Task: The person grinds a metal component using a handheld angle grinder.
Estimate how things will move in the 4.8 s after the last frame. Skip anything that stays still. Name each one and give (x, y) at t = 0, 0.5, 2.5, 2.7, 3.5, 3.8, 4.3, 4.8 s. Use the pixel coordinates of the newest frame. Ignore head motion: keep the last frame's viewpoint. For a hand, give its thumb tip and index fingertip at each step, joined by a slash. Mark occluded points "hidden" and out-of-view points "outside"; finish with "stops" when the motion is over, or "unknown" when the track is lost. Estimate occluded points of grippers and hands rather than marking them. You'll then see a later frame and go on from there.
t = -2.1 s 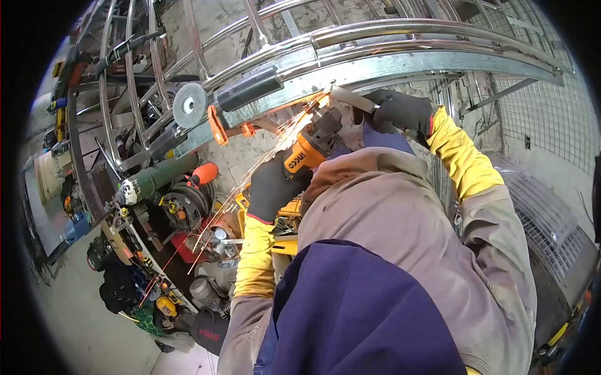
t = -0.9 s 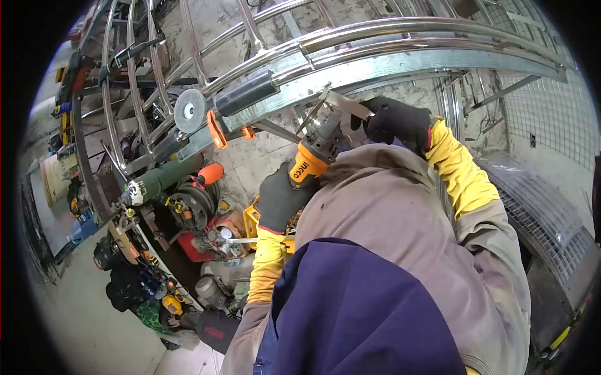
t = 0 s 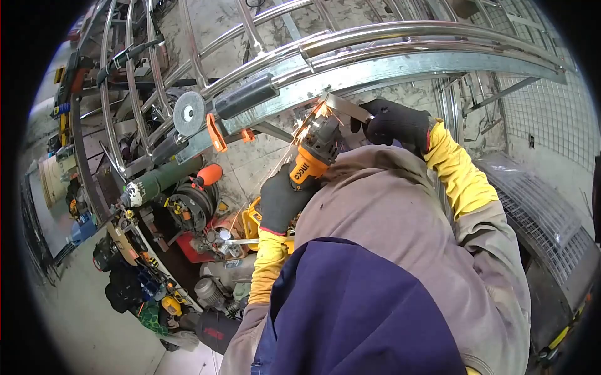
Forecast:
orange cordless angle grinder: (307, 166) (308, 165) (298, 169) (294, 165) (286, 153) stops
left hand: (320, 182)/(302, 170) (321, 181)/(304, 169) (303, 186)/(288, 171) (297, 182)/(284, 162) (286, 172)/(279, 151) stops

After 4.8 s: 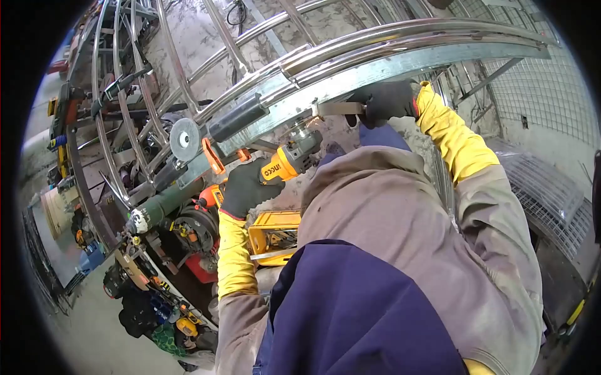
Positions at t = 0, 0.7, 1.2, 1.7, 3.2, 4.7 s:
orange cordless angle grinder: (277, 168) (289, 180) (292, 178) (292, 176) (305, 178) (290, 198)
steel locking pliers: (364, 110) hidden hidden hidden (358, 130) (362, 132)
left hand: (282, 186)/(274, 166) (300, 198)/(289, 181) (304, 192)/(291, 178) (304, 192)/(293, 177) (313, 190)/(297, 184) (307, 203)/(290, 194)
right hand: (373, 125)/(354, 123) (367, 127)/(355, 128) (367, 128)/(355, 129) (370, 127)/(358, 127) (353, 144)/(346, 136) (358, 146)/(348, 141)

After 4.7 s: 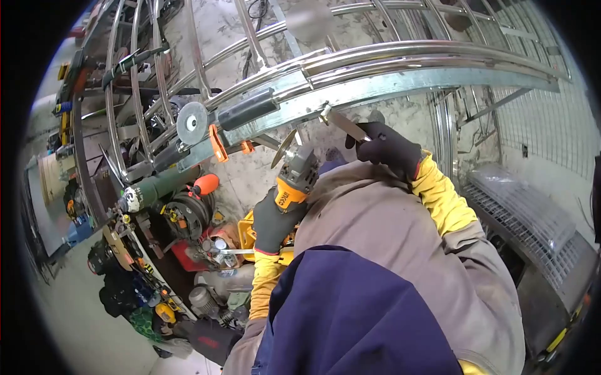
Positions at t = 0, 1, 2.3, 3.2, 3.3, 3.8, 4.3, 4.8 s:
orange cordless angle grinder: (288, 195) (288, 212) (289, 213) (279, 207) (267, 198) (270, 168) (216, 166) (225, 58)
flat metal strip: (345, 124) (380, 111) (389, 116) (386, 118) (401, 107) (322, 108) (449, 101) (455, 132)
steel locking pliers: (367, 140) (397, 142) (401, 146) (395, 159) (396, 158) (328, 170) (410, 163) (423, 183)
left hand: (304, 202)/(288, 191) (306, 215)/(290, 209) (306, 217)/(294, 208) (297, 219)/(283, 205) (290, 214)/(276, 198) (302, 193)/(301, 191) (241, 191)/(247, 181) (245, 69)/(219, 63)
right hand: (362, 153)/(353, 147) (383, 147)/(374, 135) (389, 150)/(380, 136) (374, 162)/(370, 146) (364, 163)/(365, 142) (289, 177)/(294, 144) (407, 134)/(401, 113) (433, 152)/(424, 142)

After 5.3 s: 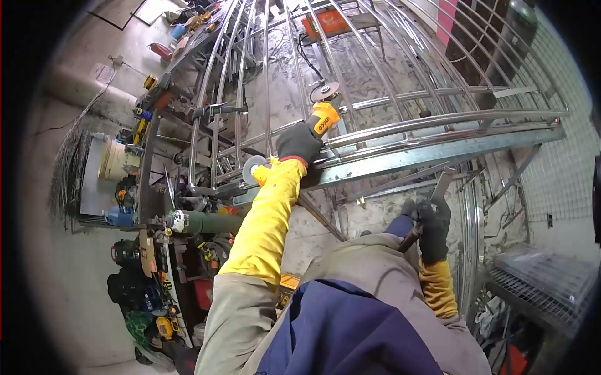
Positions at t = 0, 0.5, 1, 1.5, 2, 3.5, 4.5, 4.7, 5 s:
orange cordless angle grinder: (312, 129) (314, 129) (311, 130) (313, 129) (312, 131) (306, 148) stops
flat metal strip: (441, 186) (442, 181) (437, 182) (438, 183) (438, 185) (380, 131) (447, 130) (457, 130) (433, 158)
steel locking pliers: (416, 229) (415, 228) (411, 228) (413, 229) (414, 231) (382, 191) (390, 200) (357, 213) (317, 199)
left hand: (317, 138)/(310, 133) (319, 142)/(314, 130) (320, 142)/(313, 128) (320, 143)/(312, 128) (324, 142)/(308, 136) (377, 229)/(371, 217) (374, 227)/(370, 224) (354, 233)/(351, 231) (340, 227)/(347, 211)
right hand: (424, 202)/(419, 197) (423, 198)/(419, 195) (418, 200)/(414, 195) (420, 200)/(415, 196) (421, 202)/(417, 196) (404, 124)/(388, 101) (427, 110)/(398, 119) (481, 105)/(433, 102) (464, 127)/(401, 132)

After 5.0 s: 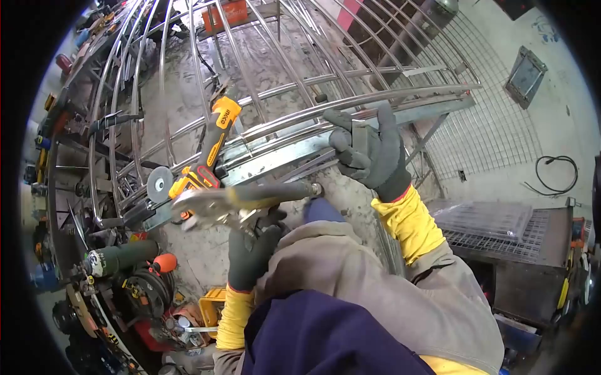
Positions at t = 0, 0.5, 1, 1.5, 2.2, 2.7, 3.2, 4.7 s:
flat metal strip: (360, 138) (316, 164) (311, 180) hidden hidden (329, 145) (316, 174) hidden
steel locking pliers: (239, 202) (222, 197) (240, 173) (295, 177) (305, 177) (265, 207) (291, 210) (309, 211)
left hand: (272, 228)/(275, 208) (262, 233)/(258, 205) (273, 223)/(265, 202) (282, 236)/(299, 217) (329, 243)/(306, 194) (268, 247)/(264, 210) (275, 252)/(282, 217) (295, 246)/(306, 229)
right hand: (389, 105)/(325, 115) (345, 147)/(306, 147) (297, 203)/(295, 183) (303, 169)/(282, 163) (286, 178)/(290, 153) (340, 151)/(323, 137) (319, 164)/(310, 158) (324, 171)/(324, 164)

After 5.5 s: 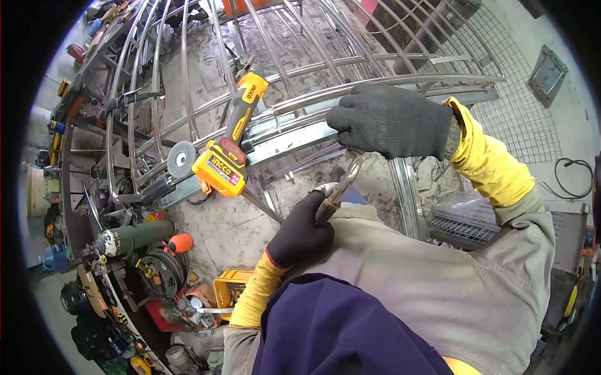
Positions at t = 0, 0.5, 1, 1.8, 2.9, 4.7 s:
orange cordless angle grinder: (236, 123) (236, 123) (236, 123) (236, 123) (233, 131) (283, 162)
flat metal strip: hidden hidden (382, 57) (326, 49) (395, 127) (275, 208)
steel locking pliers: (337, 191) (333, 187) (358, 148) (329, 125) (373, 164) (316, 209)
left hand: (323, 225)/(333, 207) (321, 217)/(325, 207) (366, 180)/(356, 155) (340, 154)/(326, 150) (243, 160)/(251, 138) (302, 193)/(290, 174)
right hand: (357, 144)/(347, 137) (350, 139)/(340, 134) (356, 138)/(320, 136) (323, 177)/(318, 145) (356, 155)/(327, 122) (296, 176)/(284, 167)

